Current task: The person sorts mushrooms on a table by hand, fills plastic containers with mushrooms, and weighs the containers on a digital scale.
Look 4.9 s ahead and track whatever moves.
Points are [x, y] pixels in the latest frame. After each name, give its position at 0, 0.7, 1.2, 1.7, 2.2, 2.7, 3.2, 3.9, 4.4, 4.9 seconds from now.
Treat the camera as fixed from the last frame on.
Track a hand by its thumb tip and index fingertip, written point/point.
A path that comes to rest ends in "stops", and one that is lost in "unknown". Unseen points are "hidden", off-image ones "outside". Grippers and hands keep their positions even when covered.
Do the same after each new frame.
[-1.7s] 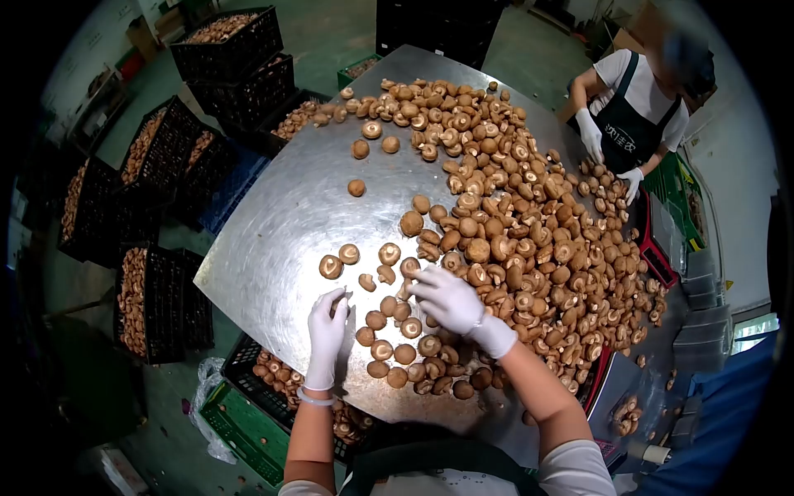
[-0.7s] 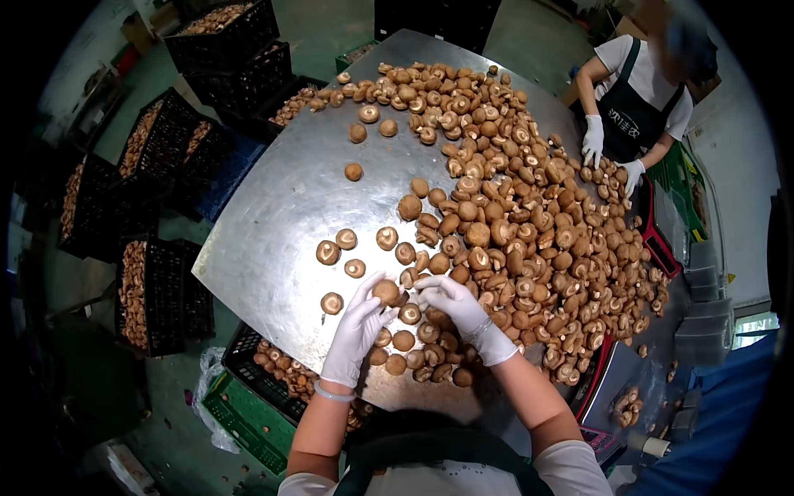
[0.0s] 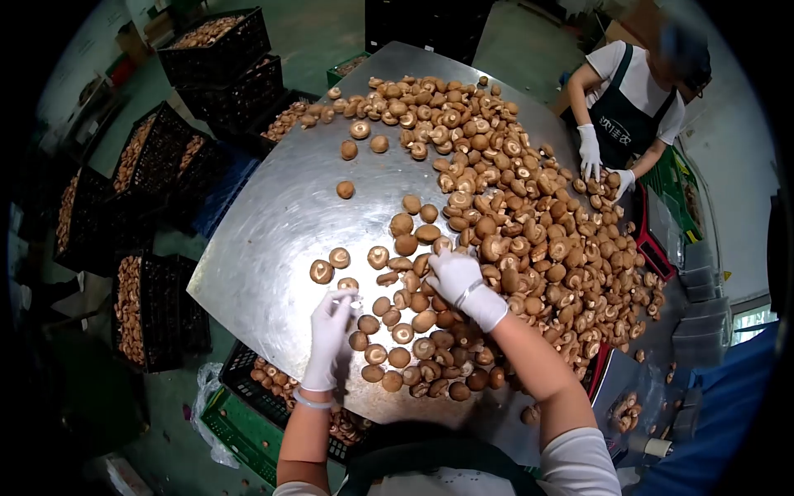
handful of brown mushrooms: hidden [429, 215] [427, 315] [489, 360] [543, 397] [630, 411] [636, 415] stops
left hand: [348, 299]/[354, 293] [342, 265]/[345, 246] [339, 309]/[370, 291] [455, 423]/[437, 380] [490, 431]/[497, 405] [351, 388]/[357, 372] [352, 402]/[356, 389] [412, 389]/[418, 368] [418, 377]/[414, 354] [441, 345]/[437, 324]
right hand: [430, 278]/[435, 268] [426, 237]/[422, 222] [437, 303]/[418, 287] [421, 383]/[406, 371] [549, 412]/[557, 390] [643, 413]/[652, 400] [548, 441]/[552, 432] [472, 342]/[474, 318] [464, 317]/[465, 306] [519, 302]/[500, 292]

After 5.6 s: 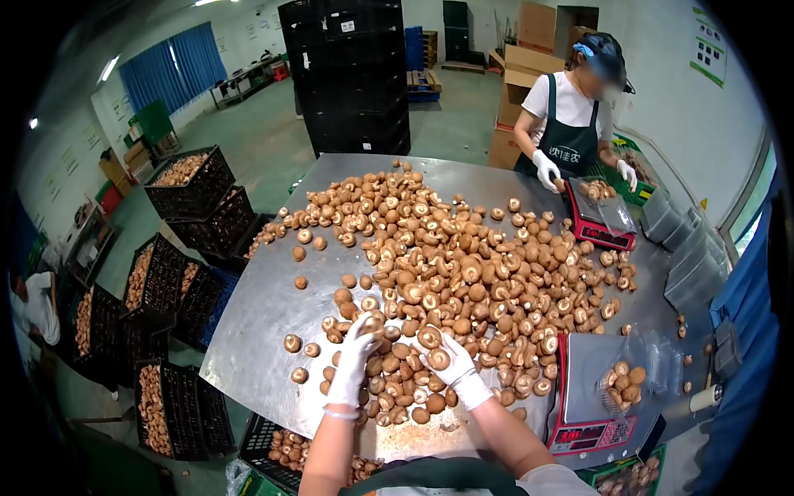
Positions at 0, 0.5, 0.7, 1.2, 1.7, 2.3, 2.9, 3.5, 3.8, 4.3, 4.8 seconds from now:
large brown mushroom: [438, 360] [414, 395] [403, 405] hidden hidden hidden [378, 428] [373, 443] [381, 438] [384, 439] [387, 435]
brown mushroom: [429, 337] [404, 378] [392, 389] [396, 420] [357, 439] [342, 443] hidden hidden hidden hidden hidden
left hand: [372, 337]/[368, 316] [282, 446]/[270, 436] [341, 441]/[333, 431] [388, 431]/[392, 423] [348, 444]/[354, 430] [342, 448]/[346, 434] [292, 457]/[273, 445] [322, 391]/[312, 380] [310, 390]/[306, 382] stops
right hand: [446, 336]/[428, 329] [416, 366]/[396, 367] [400, 381]/[386, 385] [402, 404]/[389, 411] [376, 450]/[374, 438] [348, 454]/[344, 436] [385, 416]/[369, 422] [375, 431]/[363, 433] [382, 419]/[366, 431] stops

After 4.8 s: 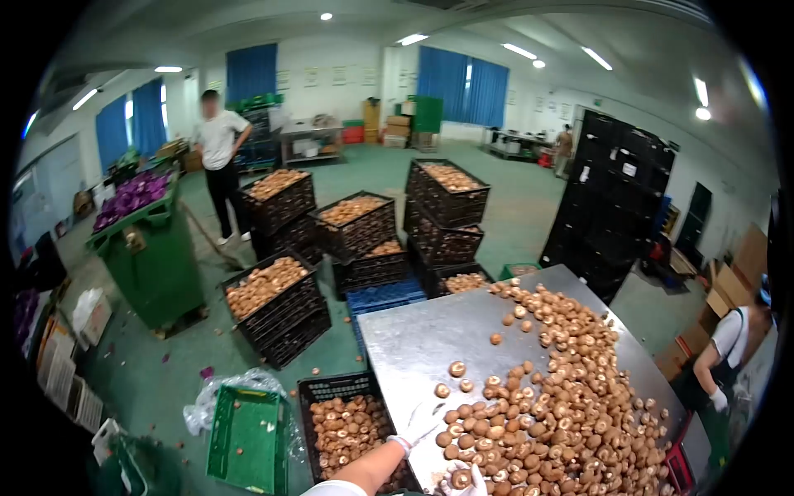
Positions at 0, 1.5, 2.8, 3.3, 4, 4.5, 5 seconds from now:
small brown mushroom with pale stem: [442, 391] [443, 391] [445, 374] hidden hidden hidden hidden
large brown mushroom: [460, 479] [463, 479] hidden [513, 448] outside outside outside
brown mushroom: hidden hidden [513, 384] [516, 424] outside hidden hidden
left hand: [444, 410]/[444, 403] [446, 395]/[444, 381] [450, 377]/[450, 367] [451, 424]/[456, 407] outside outside outside
right hand: [474, 462]/[454, 461] [479, 467]/[459, 464] [514, 398]/[513, 384] [530, 428]/[516, 420] outside unknown

